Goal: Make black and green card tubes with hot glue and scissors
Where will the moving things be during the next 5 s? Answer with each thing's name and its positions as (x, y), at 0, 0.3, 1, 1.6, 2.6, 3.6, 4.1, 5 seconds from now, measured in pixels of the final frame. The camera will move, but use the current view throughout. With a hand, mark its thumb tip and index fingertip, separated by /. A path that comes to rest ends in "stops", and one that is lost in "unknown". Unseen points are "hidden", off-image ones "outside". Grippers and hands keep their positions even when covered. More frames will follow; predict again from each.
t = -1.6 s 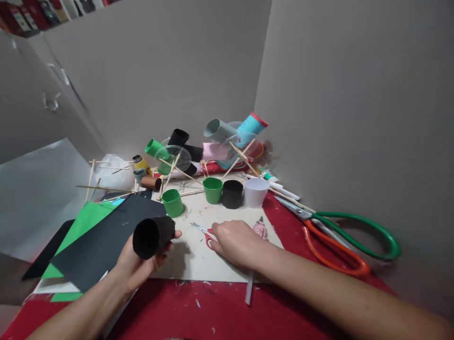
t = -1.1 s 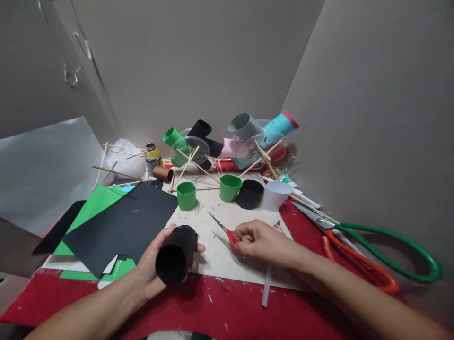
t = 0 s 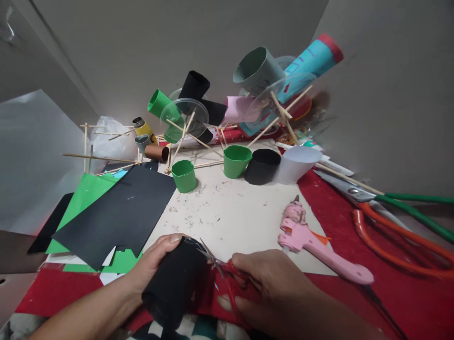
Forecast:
black card tube: (175, 281) (177, 286) (176, 286) (179, 287) (179, 265) (193, 232) (220, 211) (242, 235)
small red scissors: (221, 270) (221, 272) (221, 273) (223, 273) (235, 261) (315, 259) (316, 255) (287, 326)
left hand: (183, 237)/(194, 249) (186, 241)/(195, 251) (182, 241)/(192, 249) (189, 241)/(203, 255) (182, 226)/(204, 246) (208, 206)/(205, 216) (239, 190)/(220, 198) (284, 313)/(253, 300)
right hand: (240, 296)/(247, 298) (239, 299)/(248, 299) (244, 296)/(259, 302) (242, 289)/(263, 299) (240, 278)/(259, 287) (282, 276)/(286, 288) (286, 267)/(294, 286) outside

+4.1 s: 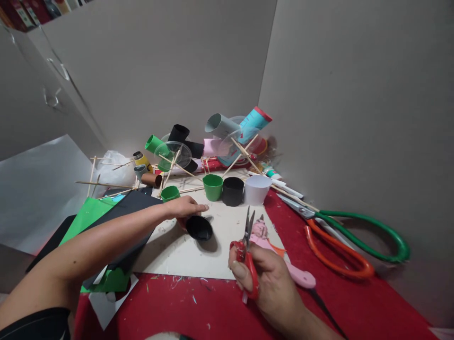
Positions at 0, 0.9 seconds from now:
small red scissors: (245, 250) (224, 298)
left hand: (214, 211)/(201, 218) (210, 275)/(202, 279)
right hand: (225, 257)/(236, 275) (229, 316)/outside

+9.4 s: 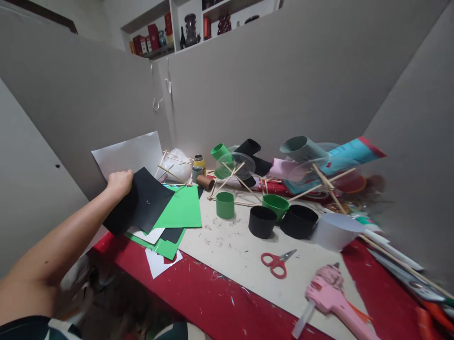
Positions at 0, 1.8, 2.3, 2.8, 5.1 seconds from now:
green card tube: (225, 205) (225, 205) (229, 196) (242, 216) (438, 249)
green card sheet: (179, 210) (179, 210) (179, 210) (179, 210) (202, 266)

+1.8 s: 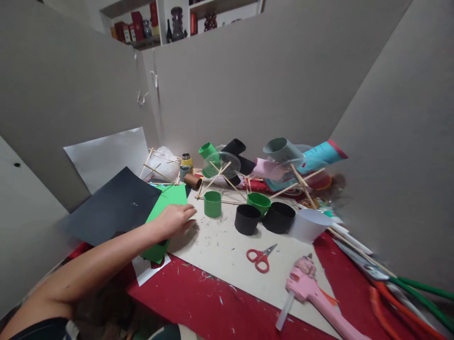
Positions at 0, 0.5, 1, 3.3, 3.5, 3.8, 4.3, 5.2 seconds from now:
black card tube: (247, 219) (247, 219) (247, 219) (247, 219) (247, 219) (247, 219) (241, 212) (232, 201)
green card tube: (212, 204) (215, 196) (228, 216) (395, 243) (435, 237) (357, 217) (358, 219) (371, 209)
green card sheet: (169, 202) (169, 202) (169, 202) (191, 268) (188, 266) stops

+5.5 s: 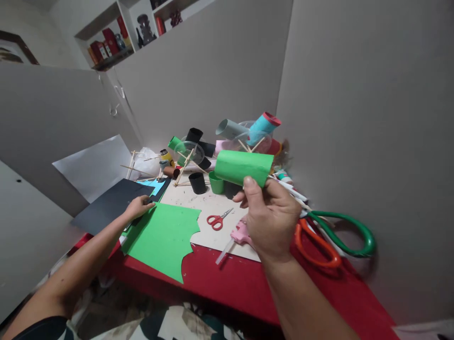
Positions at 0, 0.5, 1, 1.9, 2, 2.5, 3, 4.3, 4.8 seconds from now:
green card tube: (243, 168) (206, 178) (194, 183) (190, 183) (189, 182) (201, 194) (171, 199) stops
green card sheet: (163, 238) (166, 241) (176, 242) (175, 229) (173, 228) (172, 233) (166, 238) (158, 228) (149, 227)
left hand: (154, 204)/(152, 200) (161, 203)/(160, 199) (162, 209)/(161, 210) (185, 243)/(196, 222) (184, 237)/(194, 220) (184, 212)/(188, 200) (176, 211)/(180, 210) (166, 211)/(164, 214) (159, 207)/(166, 206)
right hand: (246, 178)/(243, 197) (221, 187)/(223, 202) (214, 198)/(218, 207) (213, 201)/(216, 209) (212, 200)/(215, 210) (217, 201)/(218, 199) (193, 214)/(191, 216) (178, 213)/(178, 218) (189, 201)/(189, 202)

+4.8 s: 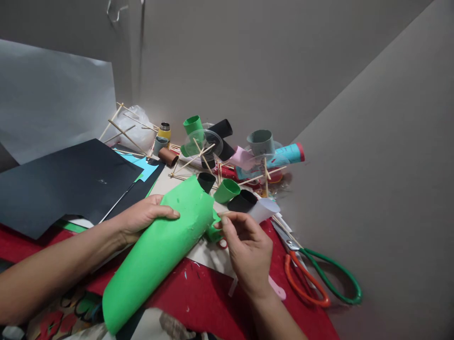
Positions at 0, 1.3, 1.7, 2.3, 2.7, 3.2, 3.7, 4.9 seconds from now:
green card tube: (214, 227) (214, 227) (214, 227) (239, 226) (278, 232) (263, 239) (223, 228) (196, 223)
green card sheet: (162, 250) hidden hidden (146, 205) (169, 239) (167, 241) (168, 246) (168, 246)
pink hot glue gun: (275, 286) (275, 286) (275, 286) (275, 286) (275, 286) (275, 286) (275, 286) (275, 277)
right hand: (224, 218)/(221, 218) (282, 242)/(281, 269) (222, 265)/(225, 274) (236, 240)/(235, 251) (290, 243)/(281, 236) (283, 248)/(272, 243) (236, 242)/(226, 242) (275, 282)/(270, 267)

